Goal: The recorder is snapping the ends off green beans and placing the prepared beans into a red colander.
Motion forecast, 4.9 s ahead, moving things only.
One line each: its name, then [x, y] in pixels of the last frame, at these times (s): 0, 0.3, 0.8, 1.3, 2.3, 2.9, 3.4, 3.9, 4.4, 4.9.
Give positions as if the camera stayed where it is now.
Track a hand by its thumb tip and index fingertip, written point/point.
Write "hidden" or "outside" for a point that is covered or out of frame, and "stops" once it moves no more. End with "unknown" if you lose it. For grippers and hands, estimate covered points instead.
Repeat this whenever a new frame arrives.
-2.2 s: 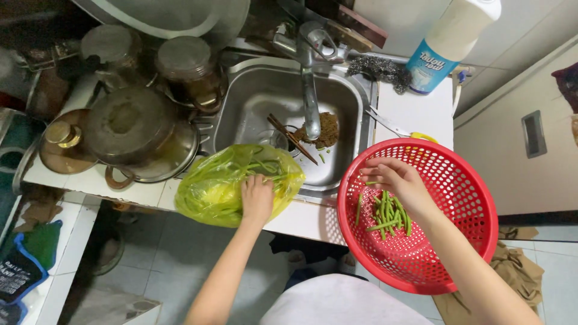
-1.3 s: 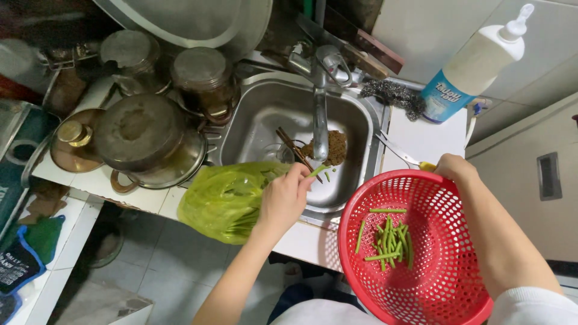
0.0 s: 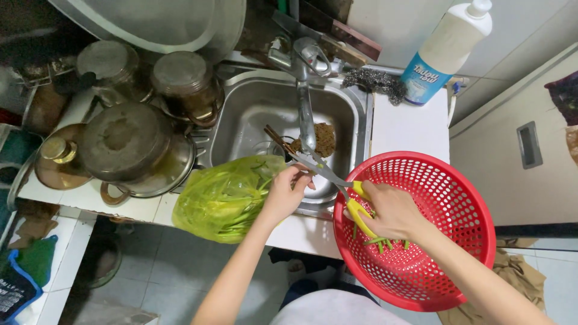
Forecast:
yellow-handled scissors: [341, 185] [341, 187] [394, 146] [393, 143] [400, 141] stops
long green bean: [303, 172] [304, 173] [309, 173] [307, 187] [314, 206] [341, 189] [349, 208] [353, 210] [361, 217] [370, 214]
left hand: [309, 176]/[312, 174] [309, 178]/[314, 173] [306, 175]/[309, 170] [304, 189]/[309, 172] [312, 209]/[307, 205] [345, 196]/[348, 183] [364, 221]/[376, 214] [374, 225]/[375, 197] [358, 219]/[354, 211] [369, 217]/[366, 211]
right hand: [351, 209]/[367, 196] [350, 210]/[367, 203] [401, 166]/[408, 159] [412, 156]/[414, 144] [334, 207]/[336, 222] [367, 179]/[366, 194] [399, 170]/[398, 180] [370, 213]/[359, 222] [384, 215]/[380, 232] [377, 220]/[376, 230]

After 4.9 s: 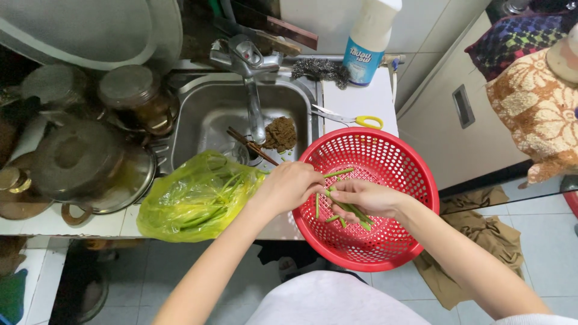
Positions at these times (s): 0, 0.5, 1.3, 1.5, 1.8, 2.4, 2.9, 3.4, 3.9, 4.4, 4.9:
long green bean: [323, 189] [334, 174] [331, 184] [333, 175] [323, 166] [332, 155] [321, 153] [331, 152] [335, 171] [330, 184] [327, 177]
left hand: [321, 191]/[318, 185] [328, 178]/[335, 173] [350, 195]/[334, 159] [331, 178]/[319, 169] [327, 173]/[324, 165] [328, 165]/[324, 163] [305, 157]/[309, 148] [314, 165]/[323, 154] [321, 177]/[328, 168] [337, 192]/[337, 165] [320, 174]/[317, 171]
right hand: [332, 193]/[333, 203] [352, 158]/[354, 163] [343, 163]/[321, 182] [351, 166]/[354, 180] [357, 170]/[355, 181] [350, 144]/[349, 150] [341, 161]/[337, 171] [354, 148]/[353, 151] [377, 137]/[377, 142] [334, 176]/[324, 181] [338, 181]/[337, 194]

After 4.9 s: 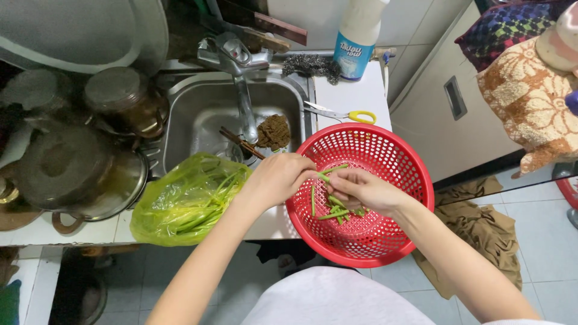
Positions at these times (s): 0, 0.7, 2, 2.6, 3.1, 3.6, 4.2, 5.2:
long green bean: [322, 177] [342, 190] [320, 167] [335, 185] [332, 182] [338, 186] [341, 185] [338, 177]
left hand: [315, 174]/[311, 171] [341, 200]/[346, 172] [323, 168]/[327, 160] [335, 192]/[336, 194] [332, 180]/[342, 192] [340, 194]/[342, 197] [343, 191]/[342, 190] [333, 184]/[336, 182]
right hand: [333, 180]/[332, 194] [336, 179]/[325, 181] [364, 153]/[358, 159] [340, 183]/[345, 185] [343, 165]/[341, 182] [345, 183]/[345, 185] [350, 183]/[349, 187] [347, 179]/[345, 176]

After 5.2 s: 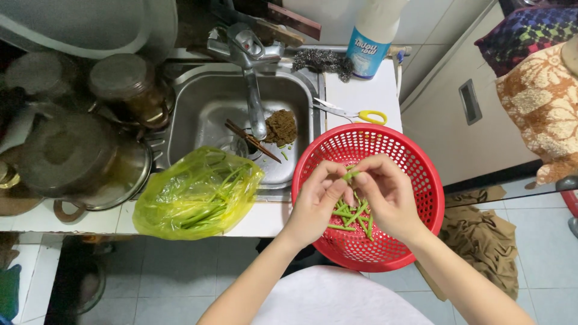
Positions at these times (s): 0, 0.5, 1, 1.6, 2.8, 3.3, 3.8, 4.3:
yellow-handled scissors: [350, 114] [350, 114] [350, 114] [350, 114] [350, 114] [350, 114] [354, 116] [361, 104]
long green bean: [350, 174] [333, 189] hidden hidden hidden hidden hidden hidden
long green bean: hidden hidden hidden hidden [245, 178] [272, 165] [276, 149] [270, 138]
left hand: [344, 181]/[347, 179] [337, 191]/[337, 184] [356, 201]/[341, 177] [233, 180]/[234, 172] [241, 188]/[238, 177] [283, 161]/[283, 158] [285, 145]/[287, 144] [275, 135]/[277, 135]
right hand: [359, 177]/[357, 174] [339, 133]/[343, 122] [337, 129]/[334, 116] [323, 155]/[313, 151] [272, 171]/[284, 171] [369, 104]/[373, 107] [366, 128]/[376, 121] [381, 121]/[383, 108]

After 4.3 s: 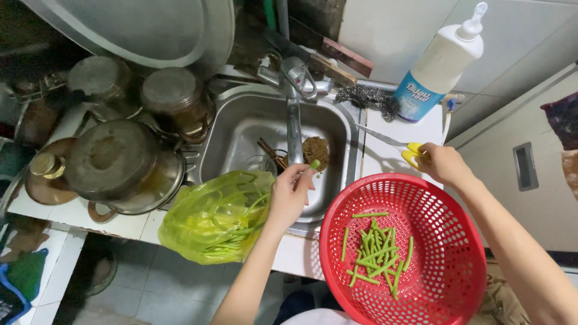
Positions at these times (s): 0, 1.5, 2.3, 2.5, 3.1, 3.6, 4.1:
yellow-handled scissors: [400, 146] [346, 201] [400, 154] [392, 158] [386, 160] stops
long green bean: [304, 173] [302, 189] [314, 200] [315, 207] [325, 232] [335, 233] [343, 223]
left hand: [310, 172]/[312, 170] [314, 185]/[317, 182] [316, 202]/[325, 187] [326, 206]/[332, 189] [375, 233]/[380, 197] [382, 246]/[366, 214] [362, 230]/[360, 225]
right hand: [418, 165]/[421, 152] [364, 226]/[364, 215] [412, 167]/[422, 156] [405, 174]/[412, 164] [389, 172]/[375, 195] [395, 211]/[365, 221] [379, 236]/[377, 251]

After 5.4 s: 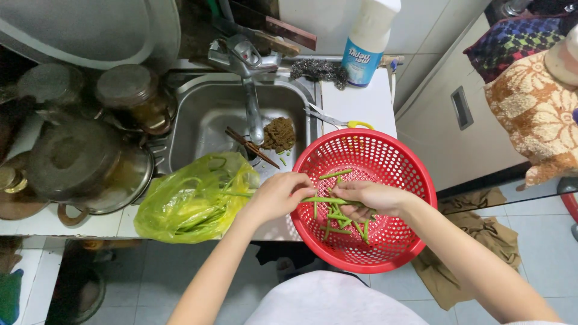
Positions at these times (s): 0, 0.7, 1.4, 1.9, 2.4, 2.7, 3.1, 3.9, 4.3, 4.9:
long green bean: [305, 199] [302, 181] [294, 197] [297, 194] [284, 192] [285, 191] [285, 195] [292, 191] [284, 186] [284, 200]
left hand: [313, 192]/[310, 187] [323, 174]/[317, 174] [344, 216]/[334, 177] [303, 194]/[302, 190] [321, 179]/[317, 176] [326, 195]/[326, 191] [336, 207]/[336, 184] [302, 191]/[301, 188] [322, 173]/[316, 169] [336, 207]/[336, 201]
right hand: [336, 190]/[338, 202] [339, 163]/[338, 175] [329, 190]/[320, 197] [330, 194]/[340, 208] [362, 145]/[360, 153] [362, 155]/[352, 164] [342, 176]/[342, 174] [330, 192]/[335, 207] [339, 160]/[341, 171] [337, 162]/[329, 172]

